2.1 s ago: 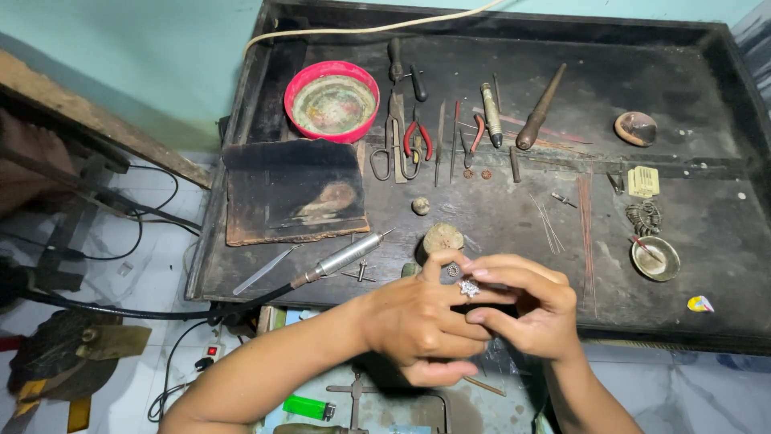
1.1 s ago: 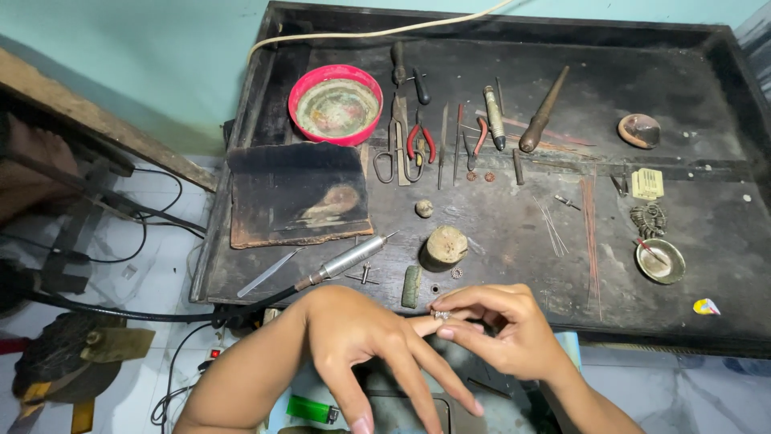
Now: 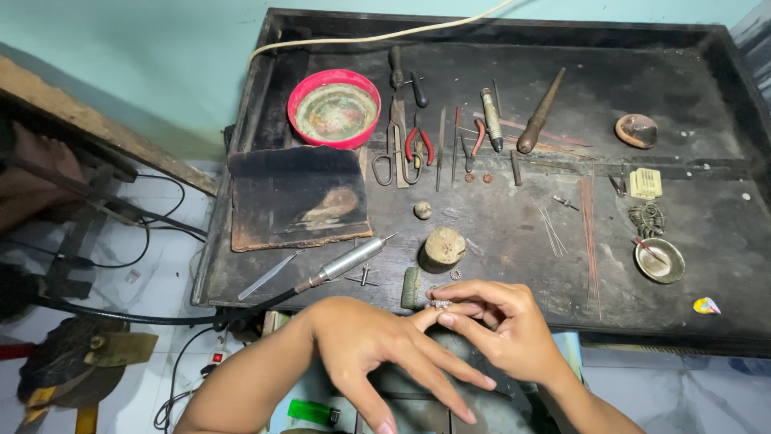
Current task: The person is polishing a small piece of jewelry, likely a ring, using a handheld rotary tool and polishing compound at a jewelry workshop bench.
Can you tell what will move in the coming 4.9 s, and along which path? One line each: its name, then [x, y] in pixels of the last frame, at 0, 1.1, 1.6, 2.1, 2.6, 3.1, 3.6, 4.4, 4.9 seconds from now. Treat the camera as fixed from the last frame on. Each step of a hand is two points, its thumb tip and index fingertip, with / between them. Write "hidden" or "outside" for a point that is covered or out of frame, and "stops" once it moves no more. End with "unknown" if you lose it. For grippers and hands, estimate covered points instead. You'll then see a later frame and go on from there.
silver ring with flower-shaped stone setting: [440, 305] [458, 302] [467, 301] [489, 280] [467, 299] [475, 292] [471, 301] [454, 283] [466, 288]
left hand: outside/[462, 417] [447, 426]/[489, 378] [466, 379]/[483, 356] [443, 305]/[450, 299] [457, 307]/[463, 284] [413, 334]/[417, 287] [480, 387]/[539, 397] [496, 332]/[513, 314] [488, 332]/[502, 317]
right hand: [443, 317]/[437, 298] [457, 314]/[463, 299] [463, 312]/[470, 296] [488, 295]/[503, 265] [462, 318]/[478, 277] [471, 303]/[499, 267] [478, 302]/[479, 290] [634, 263]/[556, 269] [500, 284]/[499, 276]

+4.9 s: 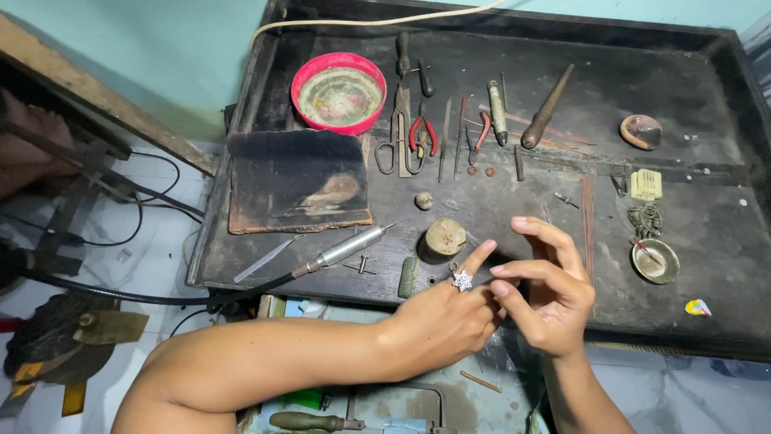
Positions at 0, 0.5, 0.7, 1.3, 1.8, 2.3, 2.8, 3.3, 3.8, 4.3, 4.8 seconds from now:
left hand: [483, 326]/[497, 311] [486, 326]/[502, 307] [490, 327]/[512, 306] [487, 330]/[502, 309] [486, 325]/[494, 314] [479, 325]/[488, 311] [485, 322]/[510, 290] [475, 330]/[493, 312] [488, 344]/[503, 285] [474, 346]/[495, 290] [473, 326]/[476, 317]
right hand: [499, 278]/[498, 270] [502, 279]/[499, 267] [488, 282]/[487, 272] [508, 277]/[504, 278] [487, 280]/[486, 276] [483, 288]/[476, 302] [560, 234]/[533, 240] [477, 290]/[512, 215] [520, 241]/[527, 222] [516, 238]/[517, 228] [469, 309]/[479, 258]

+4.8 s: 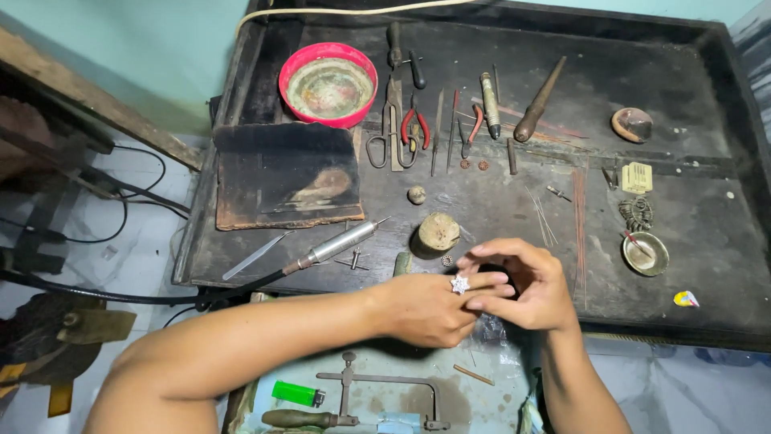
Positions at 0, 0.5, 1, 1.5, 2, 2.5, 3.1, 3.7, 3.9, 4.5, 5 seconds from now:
silver ring with flower-shaped stone setting: [460, 285] [462, 296] [469, 291] [461, 290] [453, 289] [447, 289] [449, 292] [487, 249] [489, 242] [487, 261] [483, 264]
left hand: [469, 320]/[472, 311] [456, 324]/[457, 322] [474, 363]/[450, 348] [406, 287]/[479, 262] [377, 226]/[439, 180] [447, 425]/[502, 381] [444, 433]/[469, 410] [425, 238]/[435, 229] [391, 216]/[391, 202] [398, 245]/[398, 244] [397, 245]/[397, 246]
right hand: [465, 303]/[475, 252] [461, 304]/[487, 261] [467, 311]/[487, 257] [538, 310]/[495, 253] [449, 307]/[489, 242] [463, 307]/[469, 241] [450, 307]/[456, 289] [482, 266]/[493, 237] [484, 258]/[499, 227] [487, 275]/[494, 248] [482, 279]/[489, 248]

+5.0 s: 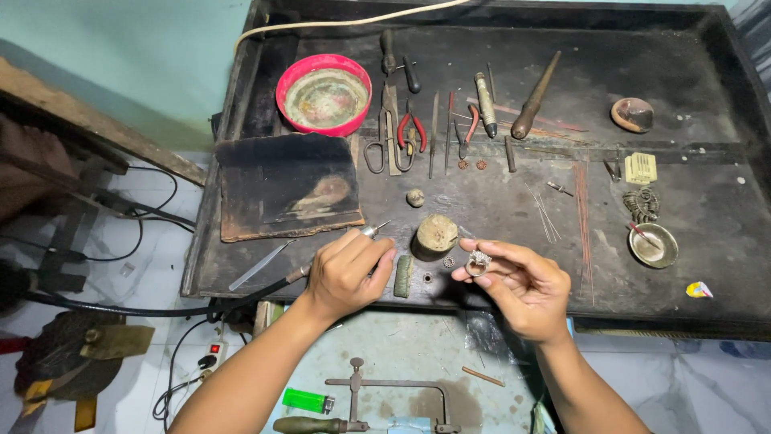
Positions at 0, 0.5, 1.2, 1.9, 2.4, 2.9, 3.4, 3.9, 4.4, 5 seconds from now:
silver ring with flower-shaped stone setting: [478, 263] [486, 231] [482, 249] [483, 255] [491, 283] [491, 279] [422, 226] stops
green polishing compound stick: [402, 276] [402, 276] [402, 276] [402, 276] [402, 276] [403, 277] [400, 254] [425, 225] [415, 212] [395, 201]
left hand: [392, 248]/[392, 249] [389, 246]/[389, 247] [383, 239]/[382, 236] [384, 239]/[383, 239] [382, 239]/[384, 240] [426, 294]/[403, 262] [387, 265]/[405, 253] [414, 221]/[431, 215] [388, 213]/[412, 204] [370, 199]/[398, 194]
right hand: [478, 278]/[483, 247] [486, 250]/[494, 222] [480, 258]/[507, 222] [479, 266]/[502, 231] [483, 299]/[497, 275] [484, 294]/[496, 270] [410, 228]/[418, 216] [416, 235]/[432, 216] [413, 231]/[426, 218] [411, 233]/[425, 220]

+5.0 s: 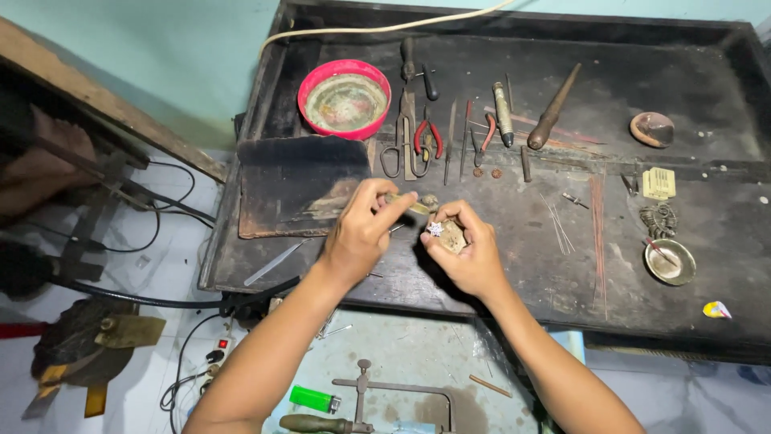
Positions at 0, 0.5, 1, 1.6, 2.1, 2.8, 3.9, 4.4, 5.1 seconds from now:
silver ring with flower-shaped stone setting: [435, 228] [436, 229] [438, 231] [437, 228] [452, 226] [486, 256] [493, 260] stops
green polishing compound stick: [411, 205] [434, 229] [428, 223] [419, 220] [438, 322] [412, 346] stops
silver rotary tool handpiece with flexible shaft: [321, 266] [321, 266] [321, 266] [321, 266] [321, 266] [351, 252] [459, 348] [453, 341] [469, 307]
small metal T-shaped chuck key: hidden hidden hidden hidden [365, 268] hidden [370, 268] [390, 251] [463, 293]
left hand: [386, 202]/[414, 198] [414, 221]/[434, 220] [405, 223]/[428, 217] [402, 218]/[422, 217] [423, 322]/[439, 315] [371, 253]/[363, 239] [339, 272]/[352, 274] [380, 254]/[393, 246] [445, 304]/[456, 295]
right hand: [425, 238]/[439, 225] [427, 241]/[440, 224] [426, 238]/[440, 223] [425, 238]/[439, 225] [436, 231]/[455, 221] [484, 265]/[500, 226] [485, 306]/[483, 283] [452, 306]/[467, 296] [467, 298]/[482, 289]

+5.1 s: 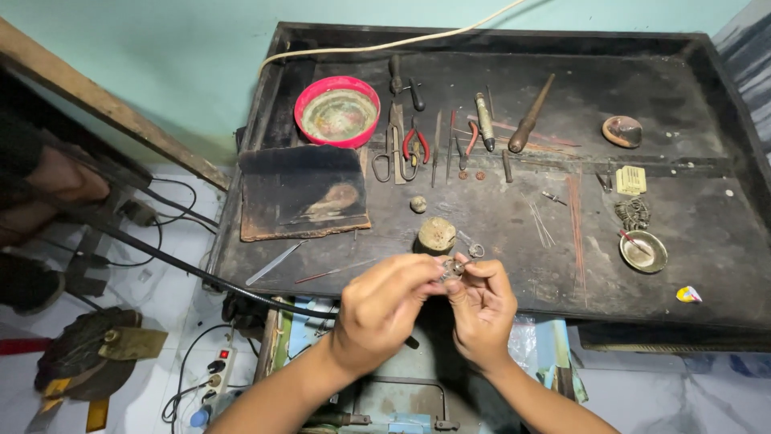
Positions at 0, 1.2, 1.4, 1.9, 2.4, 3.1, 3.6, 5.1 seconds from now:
silver rotary tool handpiece with flexible shaft: [441, 272] [429, 284] [424, 280] [442, 275] [445, 272] [440, 267] [424, 268] [429, 278]
small metal T-shaped chuck key: [441, 269] [411, 276] [409, 264] [425, 271] [432, 272] [418, 271] [408, 270] [414, 296]
left hand: [428, 281]/[437, 273] [413, 290]/[400, 309] [411, 278]/[397, 261] [415, 273]/[409, 264] [407, 280]/[429, 265] [425, 285]/[426, 268] [428, 284]/[393, 332] [417, 267]/[408, 281]
right hand: [453, 285]/[467, 277] [434, 290]/[425, 278] [433, 290]/[427, 267] [440, 283]/[445, 260] [443, 280]/[449, 263] [434, 273]/[425, 253] [427, 271]/[418, 254] [429, 286]/[442, 281]

